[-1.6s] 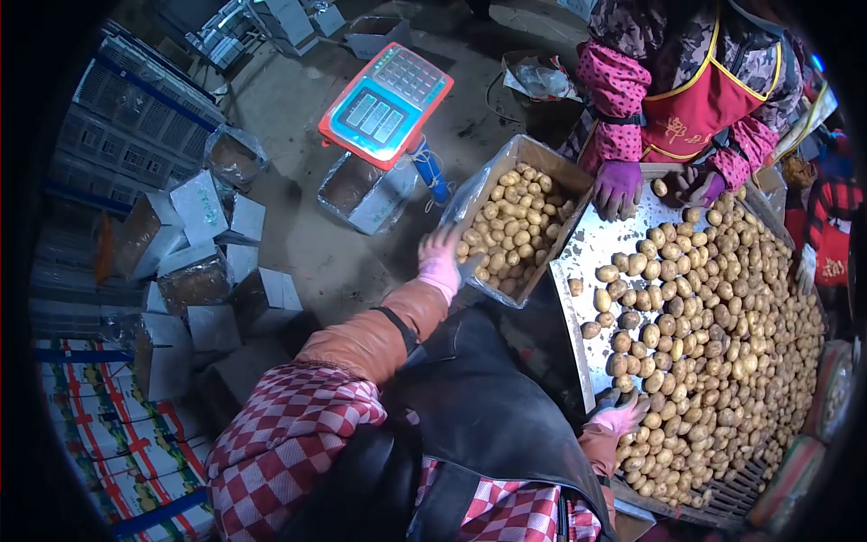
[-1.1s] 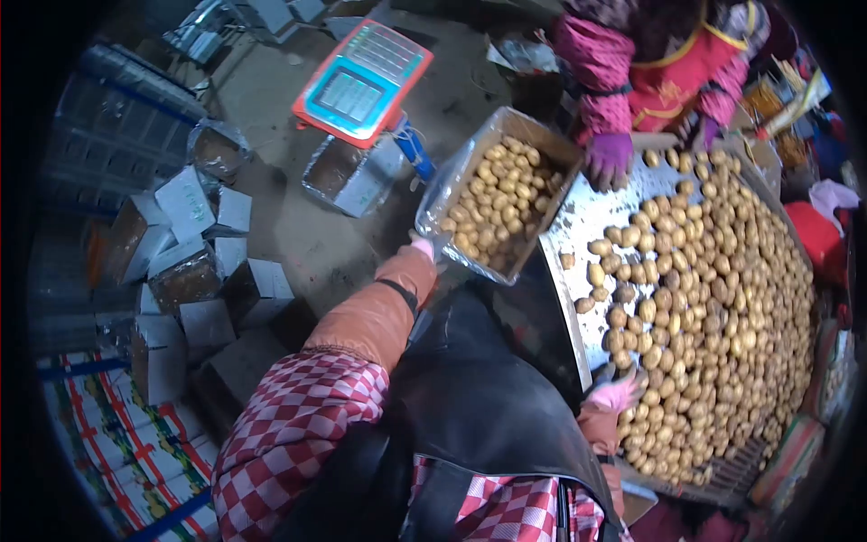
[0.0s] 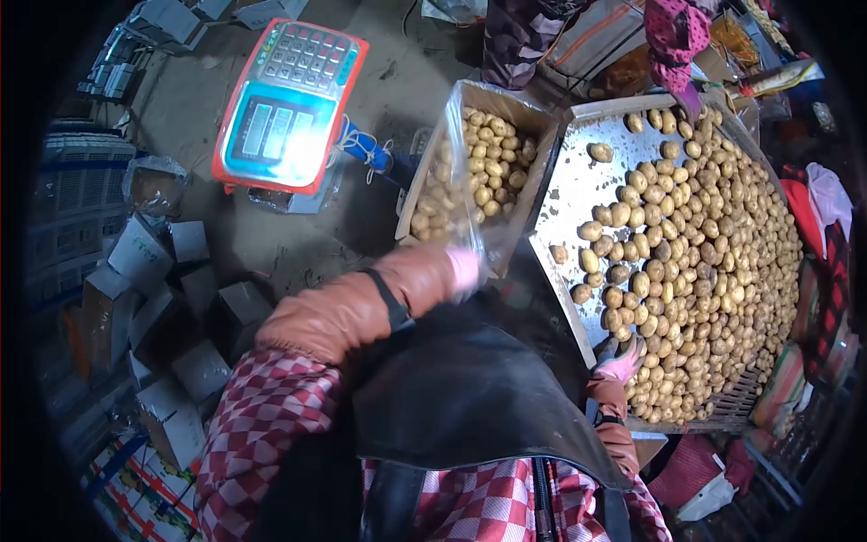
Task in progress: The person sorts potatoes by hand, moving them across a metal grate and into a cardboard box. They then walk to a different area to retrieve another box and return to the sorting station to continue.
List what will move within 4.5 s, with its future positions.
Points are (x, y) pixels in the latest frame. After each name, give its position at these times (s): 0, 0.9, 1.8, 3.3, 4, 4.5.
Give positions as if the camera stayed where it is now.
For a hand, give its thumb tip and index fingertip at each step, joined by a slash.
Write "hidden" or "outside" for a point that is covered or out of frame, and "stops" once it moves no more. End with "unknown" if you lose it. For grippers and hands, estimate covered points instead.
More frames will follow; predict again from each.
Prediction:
clear plastic box liner: (463, 183) (496, 182) (489, 182) (489, 182) hidden hidden
empty plastic-lined cardboard box: (290, 196) (290, 196) (290, 196) (297, 166) (288, 221) (275, 276)
left hand: (466, 237)/(472, 244) (509, 117)/(520, 114) (463, 153)/(453, 150) (288, 213)/(288, 219) (280, 288)/(279, 283) (277, 369)/(271, 360)
right hand: (619, 339)/(640, 333) (622, 339)/(639, 337) (621, 341)/(638, 338) (554, 282)/(570, 274) (566, 300)/(577, 292) (481, 421)/(467, 408)

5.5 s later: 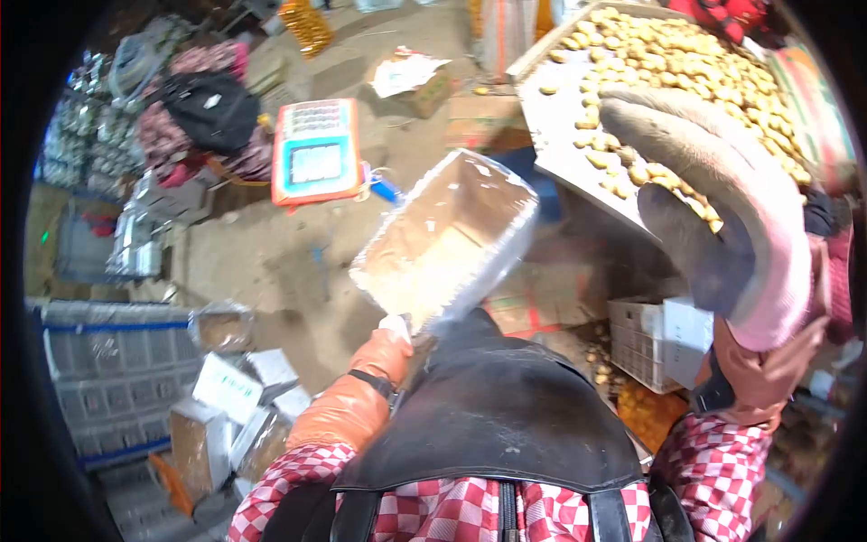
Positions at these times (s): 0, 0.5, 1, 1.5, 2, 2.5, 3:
empty plastic-lined cardboard box: (447, 244) (480, 174) (472, 176) (488, 180) (565, 231) stops
left hand: (413, 323)/(402, 319) (501, 245)/(504, 256) (431, 206)/(419, 195) (466, 191)/(452, 178) (660, 237)/(680, 221) (667, 207)/(677, 201) (665, 198)/(667, 192)
right hand: (661, 211)/(629, 148) (696, 347)/(705, 329) (641, 389)/(650, 377) (623, 422)/(627, 417) (485, 431)/(487, 429) (475, 431)/(477, 429) (481, 438)/(485, 435)

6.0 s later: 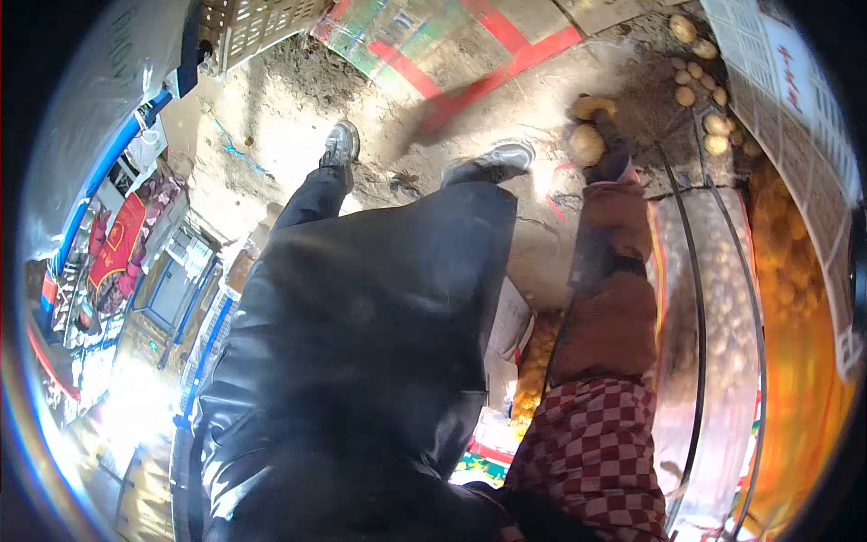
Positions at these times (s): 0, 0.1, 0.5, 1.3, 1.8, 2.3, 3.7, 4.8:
large round potato: hidden (578, 171) outside hidden hidden hidden hidden hidden
small oblong potato: hidden (586, 119) (573, 380) hidden hidden hidden hidden hidden

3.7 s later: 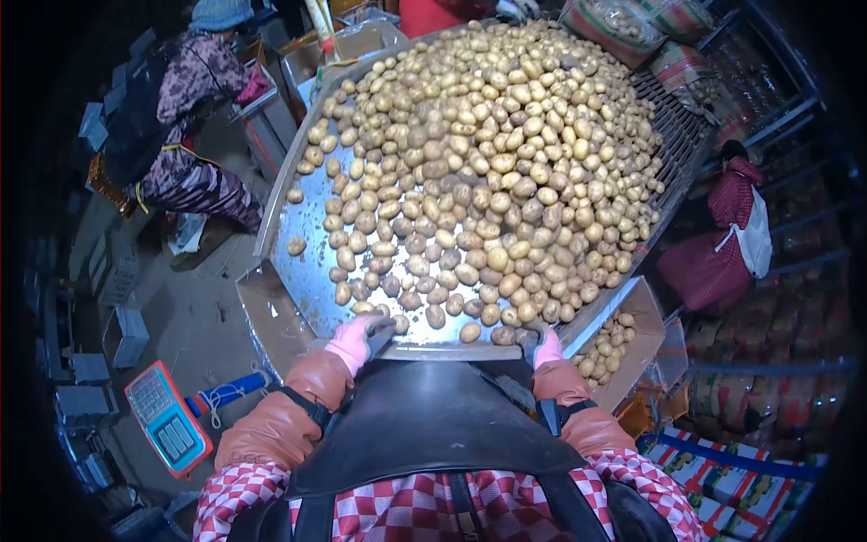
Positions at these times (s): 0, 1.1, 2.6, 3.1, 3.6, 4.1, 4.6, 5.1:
dirt-specked oval potato: hidden hidden hidden (467, 154) (451, 263) (440, 300) (445, 296) (436, 282)
left hand: (398, 332)/(395, 322) (420, 326)/(415, 307) (362, 315)/(337, 291) (357, 311)/(338, 292) (436, 280)/(431, 245) (453, 315)/(447, 284) (464, 310)/(460, 288) (456, 302)/(456, 265)
right hand: (527, 336)/(533, 324) (513, 339)/(511, 336) (460, 169)/(463, 160) (462, 173)/(468, 155) (437, 277)/(428, 266) (439, 292)/(441, 290) (456, 276)/(438, 280) (522, 343)/(510, 354)

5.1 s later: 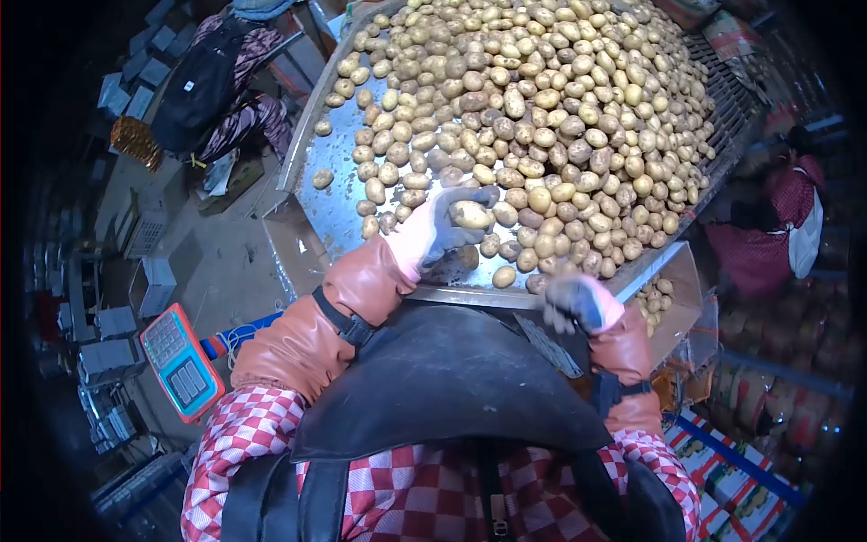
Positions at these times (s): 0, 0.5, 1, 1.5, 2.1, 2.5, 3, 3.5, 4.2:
dirt-specked oval potato: (470, 214) (504, 253) hidden hidden hidden hidden hidden hidden hidden
round yellow potato: hidden hidden (484, 225) (515, 218) (508, 245) (497, 235) (479, 257) (538, 199) hidden
left hand: (491, 238)/(494, 198) (511, 243)/(501, 262) (418, 203)/(434, 221) (341, 287)/(333, 269) (521, 225)/(499, 230) (520, 245)/(503, 219) (448, 216)/(443, 224) (356, 206)/(360, 200) (443, 227)/(456, 213)
right hand: (560, 292)/(546, 304) (500, 269)/(510, 230) (485, 243)/(480, 208) (537, 194)/(492, 216) (522, 210)/(491, 237) (518, 206)/(472, 231) (487, 225)/(465, 245) (578, 207)/(565, 195) (538, 266)/(526, 265)

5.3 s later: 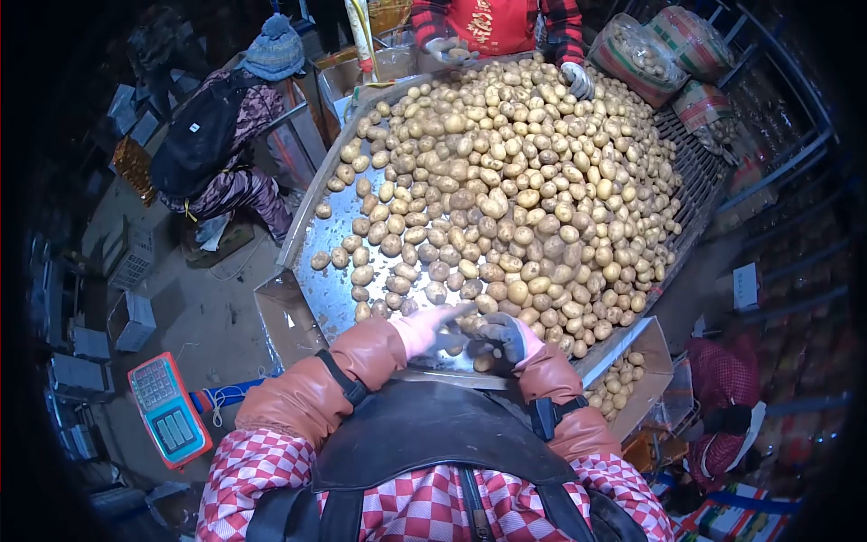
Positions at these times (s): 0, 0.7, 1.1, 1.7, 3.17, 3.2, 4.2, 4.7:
small tan potato: (470, 324) (472, 326) (473, 309) (461, 357) hidden hidden hidden hidden
large oval yellow potato: hidden hidden hidden hidden hidden hidden (551, 293) (573, 316)
left hand: (468, 342)/(477, 314) (487, 345)/(478, 317) (488, 325)/(489, 314) (482, 335)/(496, 340) (474, 337)/(464, 322) (473, 336)/(464, 325) (459, 312)/(450, 331) (483, 323)/(473, 339)
right hand: (484, 330)/(480, 332) (487, 309)/(467, 312) (509, 323)/(496, 325) (489, 346)/(484, 333) (545, 369)/(545, 360) (547, 352)/(547, 349) (559, 298)/(550, 275) (593, 314)/(560, 303)

